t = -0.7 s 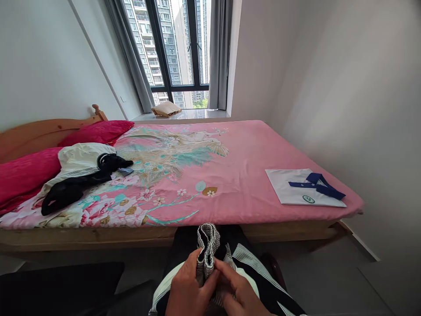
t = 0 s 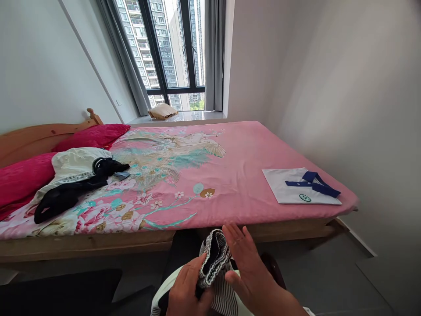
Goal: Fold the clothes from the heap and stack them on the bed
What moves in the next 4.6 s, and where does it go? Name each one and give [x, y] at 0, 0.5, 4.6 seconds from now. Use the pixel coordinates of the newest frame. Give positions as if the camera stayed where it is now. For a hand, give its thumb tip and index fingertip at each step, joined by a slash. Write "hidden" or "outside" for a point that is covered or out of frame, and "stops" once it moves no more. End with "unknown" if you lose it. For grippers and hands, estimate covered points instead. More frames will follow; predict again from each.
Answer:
black and cream striped skirt: [218, 281] [218, 280] [242, 191]
left hand: [203, 279]/[208, 256] [200, 278]/[205, 256] [175, 193]/[178, 191]
right hand: [223, 279]/[224, 231] [236, 259]/[230, 250] [293, 121]/[291, 105]

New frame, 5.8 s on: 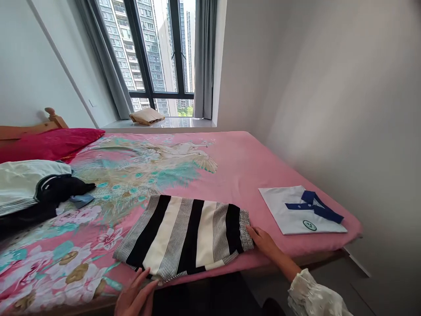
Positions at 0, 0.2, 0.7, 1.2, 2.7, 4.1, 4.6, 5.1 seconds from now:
black and cream striped skirt: [187, 235] [189, 234] [188, 233] [189, 233] [194, 238] [194, 237] [200, 234] [174, 243]
left hand: [153, 288]/[161, 276] [177, 264]/[186, 258] [220, 226]/[216, 209] [228, 223]/[228, 211] unknown
right hand: [248, 226]/[248, 232] [239, 223]/[242, 226] [244, 228]/[242, 221] [244, 219]/[242, 220] [244, 226]/[242, 227] [244, 225]/[242, 225] [253, 220]/[251, 216] unknown

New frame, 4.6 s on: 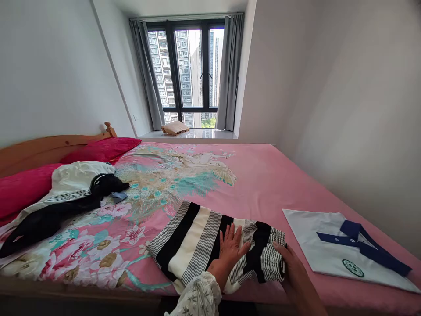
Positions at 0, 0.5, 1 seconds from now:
black and cream striped skirt: [214, 246] [188, 249] [178, 248]
left hand: [248, 244]/[240, 227] [190, 260]/[205, 255] [173, 262]/[179, 265]

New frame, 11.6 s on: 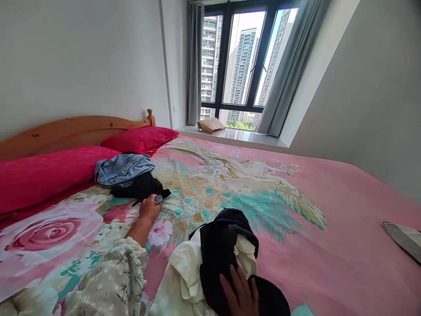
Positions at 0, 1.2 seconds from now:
cream and black top: [210, 268] outside
black garment with green logo: [141, 187] outside
right hand: [222, 301]/[221, 275] outside

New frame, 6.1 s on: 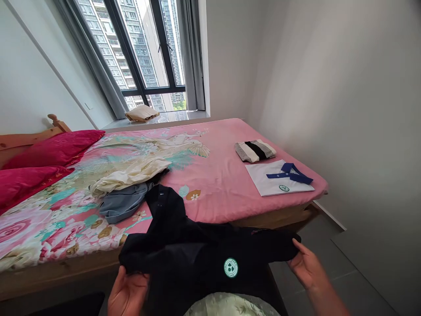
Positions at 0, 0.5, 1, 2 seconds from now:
black garment with green logo: [207, 255] [205, 268] [203, 265] [210, 266]
right hand: [290, 239]/[291, 235] [285, 266]/[290, 259] [233, 232]/[235, 229] unknown

